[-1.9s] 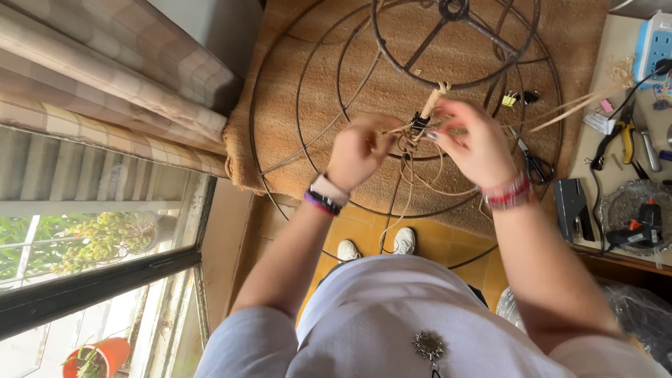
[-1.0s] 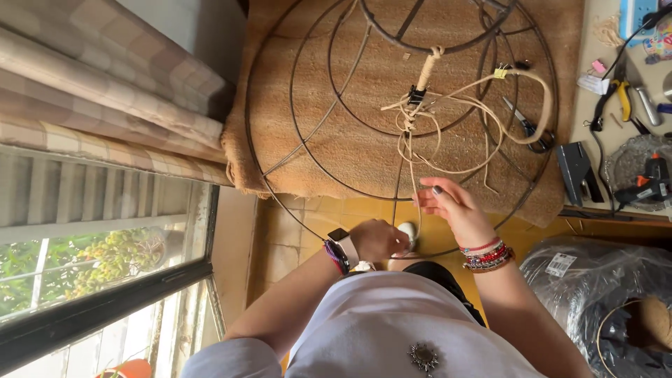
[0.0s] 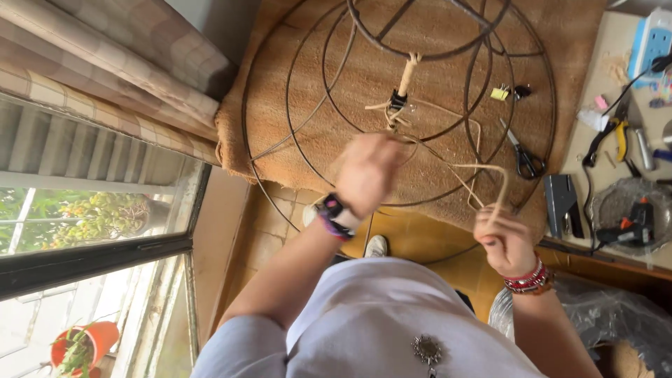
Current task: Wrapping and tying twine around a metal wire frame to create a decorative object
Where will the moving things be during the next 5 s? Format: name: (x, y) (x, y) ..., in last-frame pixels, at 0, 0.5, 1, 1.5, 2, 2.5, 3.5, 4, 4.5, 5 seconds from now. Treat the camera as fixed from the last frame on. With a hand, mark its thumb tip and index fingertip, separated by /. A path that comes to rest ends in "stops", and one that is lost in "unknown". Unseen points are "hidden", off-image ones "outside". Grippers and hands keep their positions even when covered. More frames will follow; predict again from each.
long beige twine: (446, 163) (403, 145) (387, 153) (396, 152) (399, 157) (400, 161) (415, 172) (415, 179) (428, 173) (385, 168)
left hand: (400, 152)/(403, 153) (436, 183)/(441, 176) (421, 191)/(428, 178) (426, 208)/(430, 187) (419, 220)/(414, 221) (420, 199)/(416, 203) (408, 235)/(401, 225) (415, 210)/(416, 206) (378, 176)/(370, 166) (386, 248)/(399, 251)
right hand: (482, 238)/(477, 245) (454, 220)/(446, 206) (428, 172)/(425, 162) (488, 190)/(482, 191) (433, 200)/(422, 194) (426, 232)/(425, 234) (425, 210)/(422, 211) (478, 176)/(475, 168) (519, 232)/(530, 211) (388, 180)/(371, 171)

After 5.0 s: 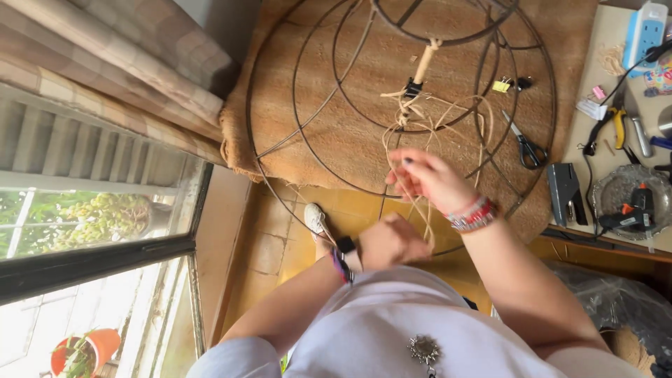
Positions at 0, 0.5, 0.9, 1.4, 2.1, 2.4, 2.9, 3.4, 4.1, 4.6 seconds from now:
long beige twine: (404, 152) (415, 142) (428, 142) (449, 158) (409, 158) (404, 141) (403, 137) (396, 152) (418, 137) (405, 125)
left hand: (406, 232)/(419, 235) (404, 242)/(414, 249) (388, 134)/(421, 155) (418, 229)/(417, 228) (392, 220)/(411, 241) (382, 214)/(384, 211) (395, 116)/(375, 95) (341, 110)/(350, 137) (340, 145)/(342, 140) (366, 170)/(381, 180)
right hand: (408, 164)/(390, 156) (412, 151)/(382, 148) (427, 182)/(407, 176) (431, 181)/(412, 183) (409, 189)/(398, 200) (431, 221)/(435, 233) (395, 170)/(399, 141) (423, 170)/(415, 163) (454, 163)/(445, 171) (425, 142)/(417, 138)

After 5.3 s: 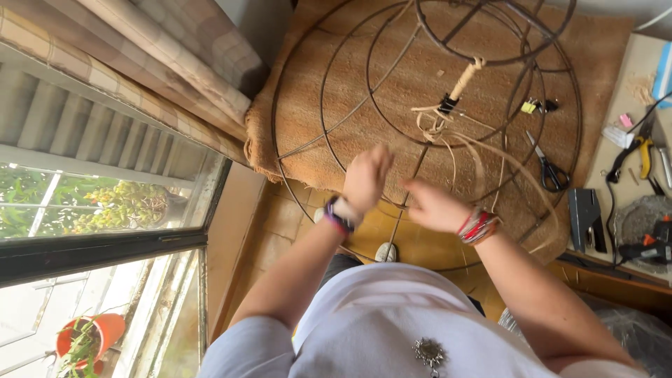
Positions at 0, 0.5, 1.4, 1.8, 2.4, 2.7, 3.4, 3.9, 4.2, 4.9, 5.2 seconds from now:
long beige twine: (454, 158) (439, 152) (464, 171) (461, 146) (501, 138) (491, 162) (496, 176) (452, 153) (452, 163) (442, 181) (437, 196)
left hand: (394, 159)/(389, 162) (382, 168)/(379, 163) (389, 149)/(399, 142) (395, 220)/(401, 215) (401, 162)/(418, 168) (404, 194)/(419, 194) (427, 141)/(419, 134) (392, 200)/(385, 206) (353, 198)/(339, 206) (396, 110)/(393, 90) (412, 127)/(417, 145)
right hand: (412, 206)/(402, 181) (411, 192)/(417, 201) (369, 245)/(376, 256) (405, 195)/(393, 193) (415, 220)/(416, 229) (409, 229)/(408, 239) (435, 207)/(447, 171) (484, 168)/(477, 174) (499, 156)/(492, 145) (464, 127)/(462, 120) (458, 124)/(463, 106)

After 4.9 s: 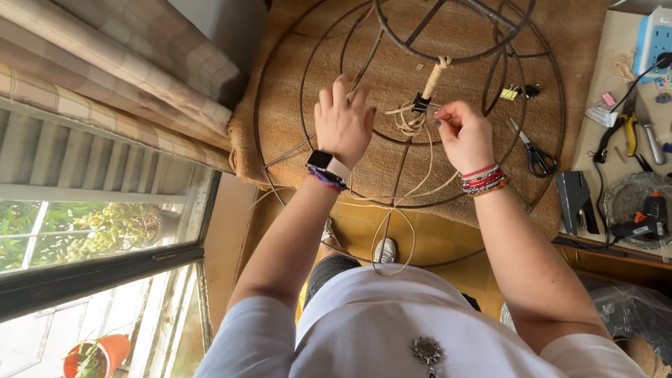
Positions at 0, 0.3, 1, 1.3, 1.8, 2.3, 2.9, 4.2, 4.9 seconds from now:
long beige twine: (422, 181) (418, 196) (419, 151) (415, 211) (418, 164) (418, 170) (413, 176) (409, 188) (420, 191)
left hand: (370, 114)/(365, 94) (387, 129)/(394, 147) (433, 236)/(428, 233) (358, 148)/(386, 148) (406, 243)/(398, 248) (409, 253)/(403, 265) (391, 214)/(401, 216) (406, 150)/(397, 158) (331, 148)/(337, 149)
right hand: (439, 125)/(437, 118) (432, 122)/(435, 104) (410, 170)/(400, 183) (405, 245)/(397, 243) (437, 150)/(398, 151) (443, 163)/(406, 167) (396, 215)/(386, 214) (438, 186)/(441, 168) (469, 177)/(467, 195)

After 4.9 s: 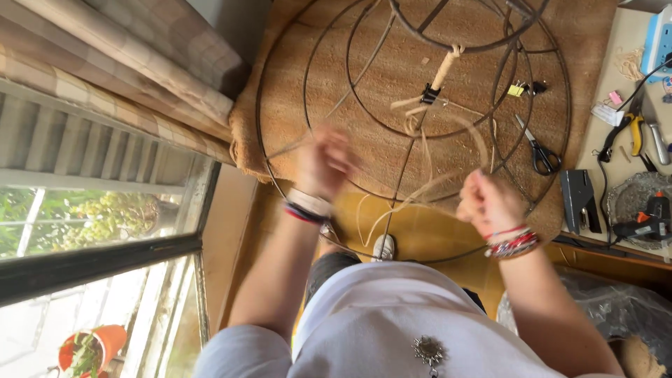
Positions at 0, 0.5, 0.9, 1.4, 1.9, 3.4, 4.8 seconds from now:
long beige twine: (425, 184) (438, 149) (430, 141) (448, 139) (436, 160) (426, 179) (415, 156)
left hand: (335, 138)/(342, 140) (387, 120)/(406, 138) (382, 164)/(394, 181) (352, 130)/(363, 132) (361, 145)/(363, 167) (422, 138)/(426, 145) (412, 218)/(424, 186)
right hand: (476, 171)/(473, 189) (488, 133)/(467, 123) (459, 157)/(466, 145) (410, 200)/(402, 205) (406, 208)/(398, 217) (431, 177)/(432, 145) (411, 161)/(399, 171)

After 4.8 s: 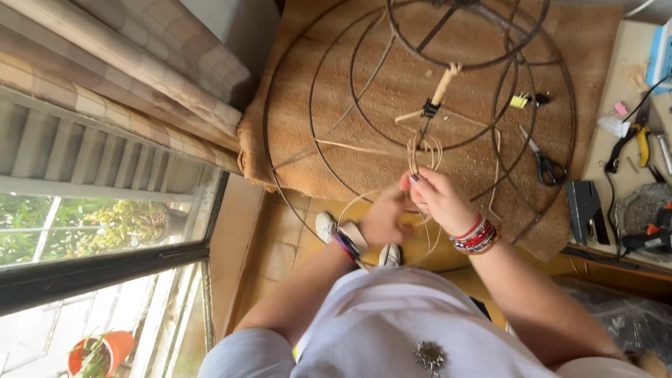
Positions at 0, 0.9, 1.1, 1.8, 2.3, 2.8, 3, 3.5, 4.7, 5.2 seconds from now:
long beige twine: (418, 168) (420, 164) (418, 154) (442, 161) (434, 173) (389, 173) (423, 177) (425, 148) (424, 173) (406, 190)
left hand: (416, 229)/(428, 197) (419, 249)/(415, 261) (390, 182)/(412, 161) (407, 222)/(421, 224) (391, 194)/(426, 169) (379, 164)/(401, 151) (404, 219)/(401, 230) (412, 131)/(422, 139) (413, 201)/(410, 202) (420, 202)/(419, 212)
right hand: (414, 173)/(403, 183) (423, 163)/(396, 161) (410, 243)/(405, 254) (416, 185)/(406, 196) (409, 222)/(415, 237) (403, 239)/(401, 252) (430, 176)/(401, 176) (442, 194)/(429, 185) (441, 190)/(421, 190) (420, 248)/(416, 261)

